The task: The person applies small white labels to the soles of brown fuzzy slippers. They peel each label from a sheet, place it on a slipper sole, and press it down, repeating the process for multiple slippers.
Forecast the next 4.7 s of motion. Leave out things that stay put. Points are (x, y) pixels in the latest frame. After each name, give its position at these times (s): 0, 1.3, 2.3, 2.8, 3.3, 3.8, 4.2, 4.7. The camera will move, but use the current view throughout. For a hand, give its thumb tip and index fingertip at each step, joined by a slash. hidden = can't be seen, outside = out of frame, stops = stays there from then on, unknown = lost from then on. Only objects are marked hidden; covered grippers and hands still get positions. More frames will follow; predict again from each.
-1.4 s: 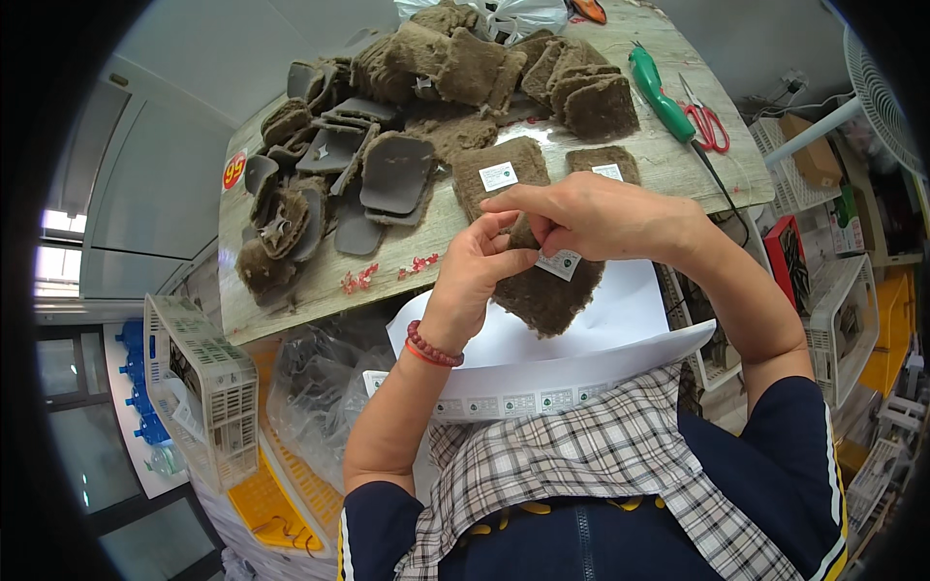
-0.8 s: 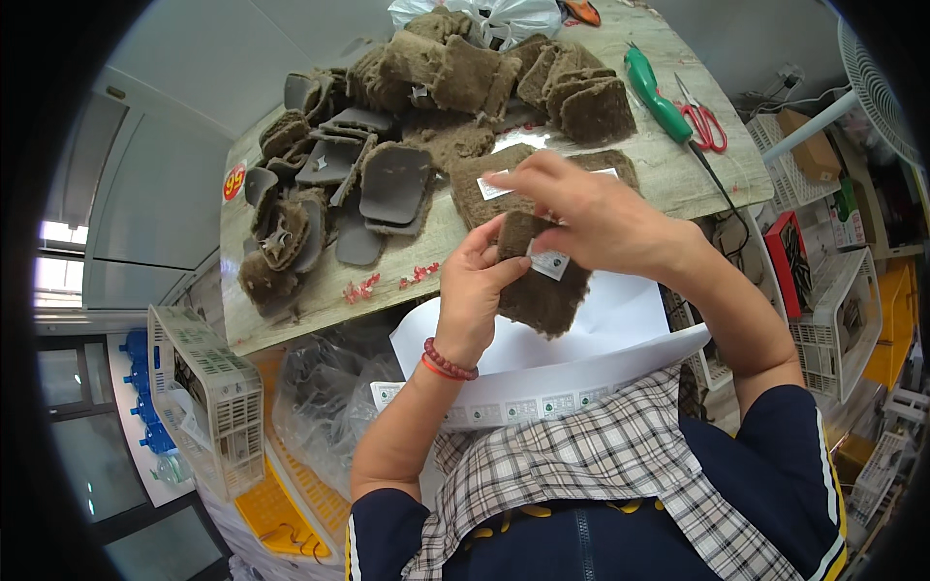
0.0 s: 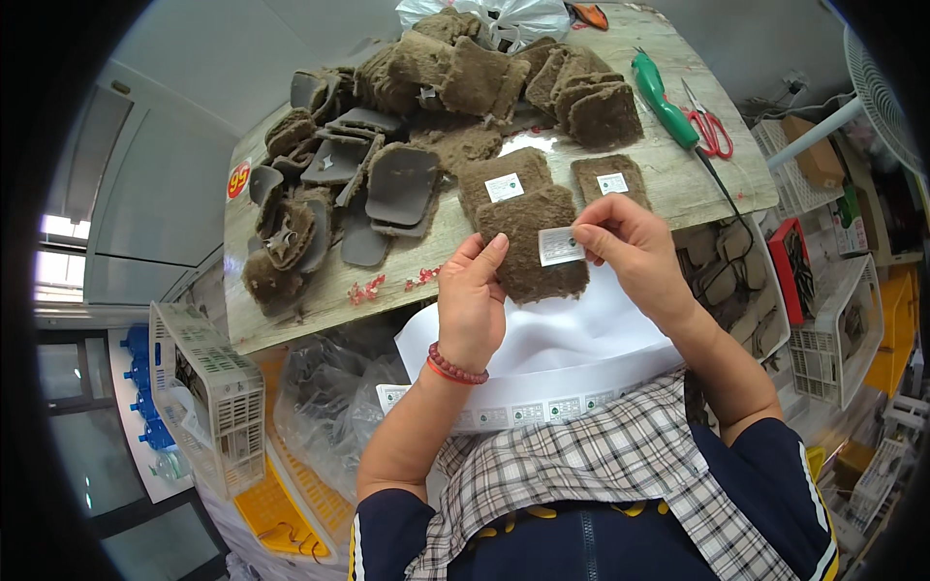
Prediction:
brown fuzzy fabric piece: (532, 245) (543, 251) (540, 252) (541, 254) (535, 249) (549, 249) (547, 247) (551, 254)
small white label: (561, 245) (546, 249) stops
left hand: (496, 237)/(513, 221) (524, 240)/(525, 223) (522, 242)/(520, 224) (523, 246)/(518, 225) (515, 243)/(510, 222) (539, 258)/(520, 224) (528, 250)/(519, 225) (538, 261)/(525, 231)
right hand: (578, 230)/(578, 230) (558, 235)/(562, 235) (557, 238)/(561, 237) (555, 242)/(561, 224) (560, 228)/(560, 213) (556, 234)/(552, 226) unknown

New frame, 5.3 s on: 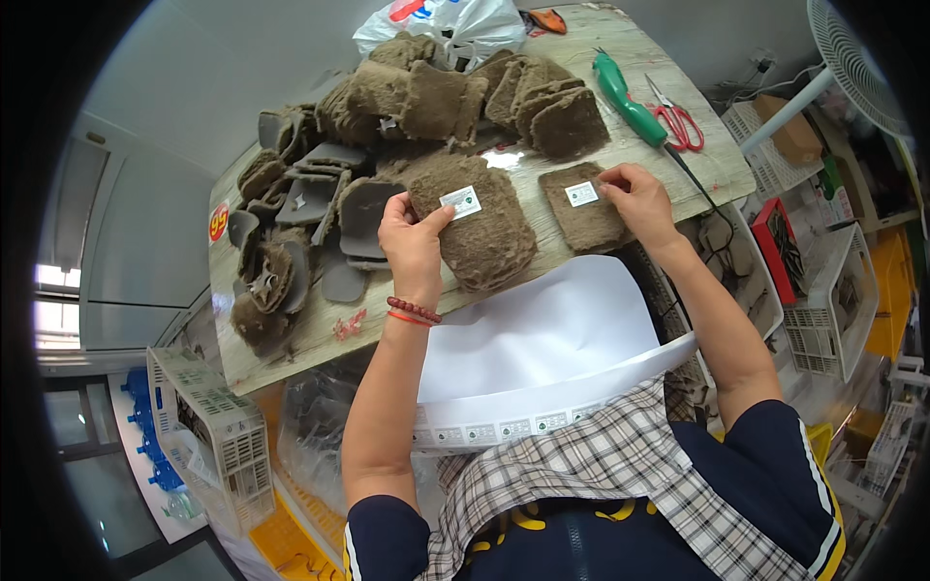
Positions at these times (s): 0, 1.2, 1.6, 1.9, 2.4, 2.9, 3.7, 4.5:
brown fuzzy fabric piece: (465, 206) (451, 231) stops
brown fuzzy fabric piece: (584, 205) (567, 191) (529, 239) (515, 238) (502, 245) (529, 251) stops
small white label: (581, 193) (581, 207) (583, 251) (561, 229) (516, 255) (542, 272) (534, 247) (533, 251)
left hand: (447, 206)/(427, 191) (546, 232)/(530, 194) (484, 228)/(503, 218) (496, 246)/(500, 218) (506, 254)/(492, 231) (520, 262)/(519, 239) (490, 257)/(519, 240) (515, 259)/(514, 241)
right hand: (601, 186)/(600, 179) (596, 193)/(597, 190) (614, 232)/(617, 224) (583, 237)/(581, 231) (561, 263)/(558, 246) (560, 253)/(570, 246) (555, 240)/(556, 242) (550, 244)/(551, 244)

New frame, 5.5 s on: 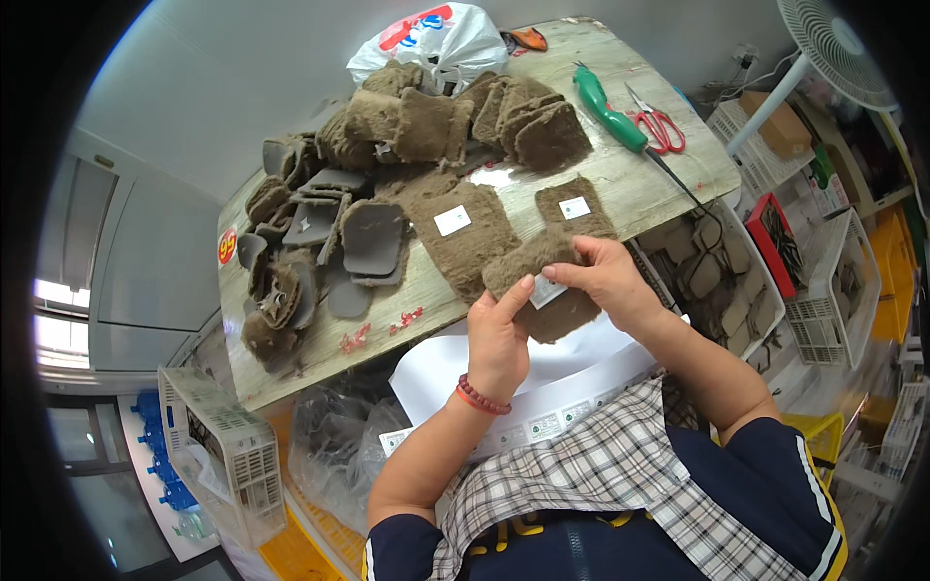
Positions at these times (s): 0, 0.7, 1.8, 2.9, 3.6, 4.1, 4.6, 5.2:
brown fuzzy fabric piece: (543, 288) (547, 301) (572, 218) hidden hidden hidden hidden hidden
brown fuzzy fabric piece: (574, 211) (575, 220) (638, 185) (543, 185) (548, 186) (545, 189) (552, 200) (566, 227)
small white label: (545, 289) (550, 292) (570, 212) hidden hidden hidden hidden hidden
small white label: (574, 208) (573, 210) (646, 182) (552, 191) (559, 193) (559, 200) (559, 211) (571, 228)
left hand: (526, 280)/(525, 262) (537, 287)/(538, 274) (558, 201)/(534, 175) (504, 203)/(540, 189) (538, 206)/(551, 192) (533, 204)/(540, 192) (538, 207)/(531, 191) (525, 206)/(557, 206)
right hand: (547, 271)/(550, 269) (582, 206)/(577, 196) (646, 173)/(650, 168) (568, 190)/(574, 190) (573, 191)/(577, 193) (572, 198)/(577, 198) (578, 190)/(596, 164) (580, 223)/(588, 202)

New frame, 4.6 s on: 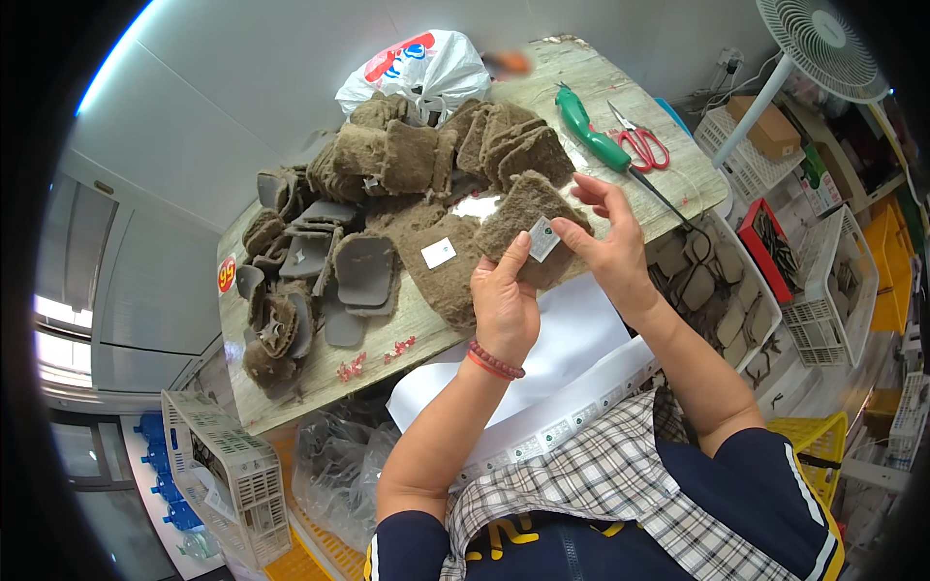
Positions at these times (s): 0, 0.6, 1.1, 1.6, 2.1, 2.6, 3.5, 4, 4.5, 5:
brown fuzzy fabric piece: (533, 229) (547, 255) (538, 256) (545, 259) (547, 260) (540, 261) (537, 260) (565, 224) stops
small white label: (541, 240) (552, 257) (550, 264) (549, 259) (551, 260) (545, 255) (539, 261) (564, 209) (552, 215) (554, 214)
left hand: (521, 236)/(515, 220) (509, 236)/(541, 234) (495, 237)/(526, 237) (509, 236)/(537, 239) (507, 236)/(536, 237) (533, 242)/(527, 237) (536, 249)/(521, 223) (387, 280)/(379, 272) (433, 267)/(419, 272) (431, 273)/(422, 271)
right hand: (560, 218)/(578, 190) (564, 250)/(570, 229) (567, 254)/(573, 248) (560, 248)/(562, 244) (559, 247)/(560, 245) (549, 236)/(551, 232) (548, 237)/(545, 230) (569, 199)/(570, 196) (560, 193)/(570, 165) (473, 245)/(475, 242)

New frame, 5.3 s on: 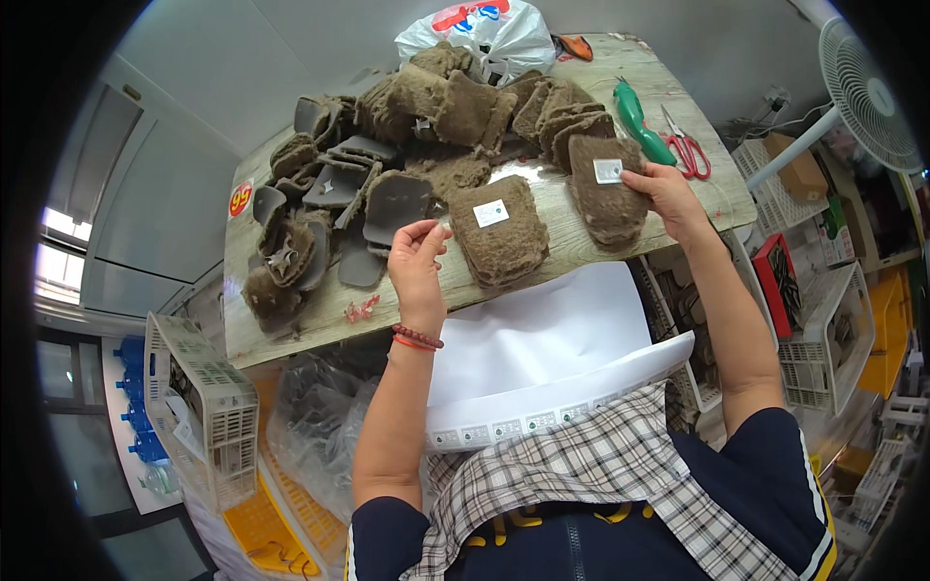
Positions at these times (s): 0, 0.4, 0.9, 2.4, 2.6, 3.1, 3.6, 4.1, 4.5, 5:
brown fuzzy fabric piece: (607, 182) (604, 204) (604, 204) hidden hidden hidden hidden hidden hidden hidden
brown fuzzy fabric piece: (496, 222) (495, 224) (499, 223) (615, 213) hidden hidden hidden hidden hidden hidden
brown fuzzy fabric piece: hidden hidden hidden (661, 201) (618, 213) hidden hidden hidden hidden hidden
brown fuzzy fabric piece: hidden hidden hidden (472, 209) (494, 200) (614, 201) stops
small white label: (609, 171) (608, 194) (608, 194) hidden hidden hidden hidden hidden hidden hidden
large white label sheet: (530, 354) (530, 354) (530, 354) (530, 354) (530, 354) (530, 354) (530, 363) (497, 357) (381, 241) (352, 255)
left hand: (439, 226)/(435, 224) (472, 237)/(460, 238) (472, 237)/(462, 238) (436, 222)/(439, 216) (465, 211)/(462, 208) (565, 221)/(562, 212) (434, 439)/(435, 399) (386, 403)/(390, 373) (342, 371)/(344, 342) (275, 393)/(275, 362)
right hand: (618, 173)/(614, 174) (602, 181)/(612, 173) (506, 218)/(518, 210) (676, 189)/(669, 181) (624, 210)/(641, 196) (630, 191)/(614, 189) (625, 264)/(620, 242) (469, 419)/(473, 397) (514, 284)/(449, 251) (454, 203)/(422, 185)

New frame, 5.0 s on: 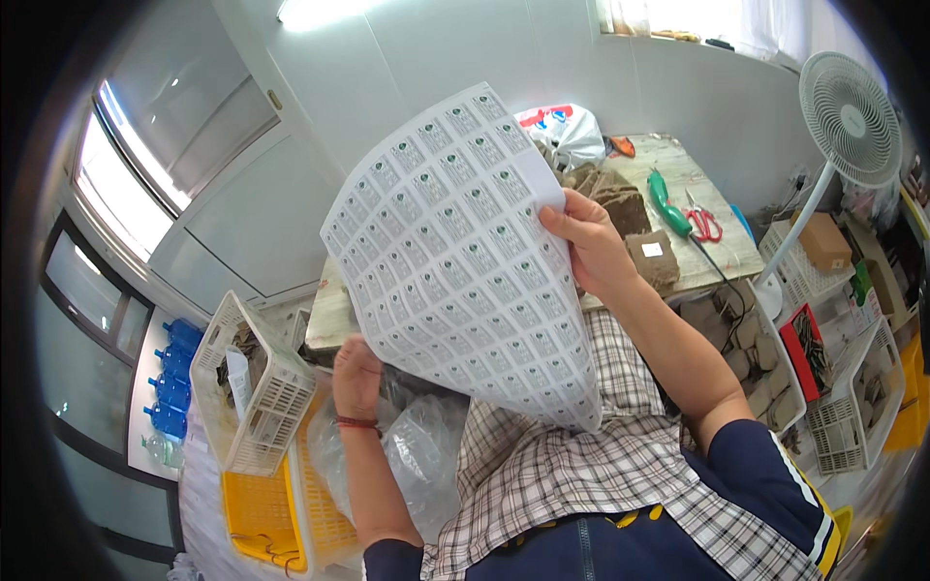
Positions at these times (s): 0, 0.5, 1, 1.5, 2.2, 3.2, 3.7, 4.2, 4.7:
large white label sheet: (462, 259) (414, 265) (416, 281) (421, 284) (422, 289) (422, 296) (422, 303) (419, 288) (410, 274)
left hand: (361, 355)/(370, 332) (320, 319)/(317, 303) (318, 328)/(315, 313) (328, 331)/(325, 315) (328, 332)/(327, 317) (327, 332)/(324, 320) (324, 331)/(323, 318) (316, 325)/(312, 312) (283, 283)/(281, 268)
right hand: (547, 208)/(530, 200) (513, 203)/(493, 218) (513, 192)/(490, 213) (499, 197)/(489, 206) (503, 240)/(494, 234) (514, 290)/(505, 267) (521, 315)/(515, 277) (518, 316)/(512, 269) (523, 312)/(519, 271)

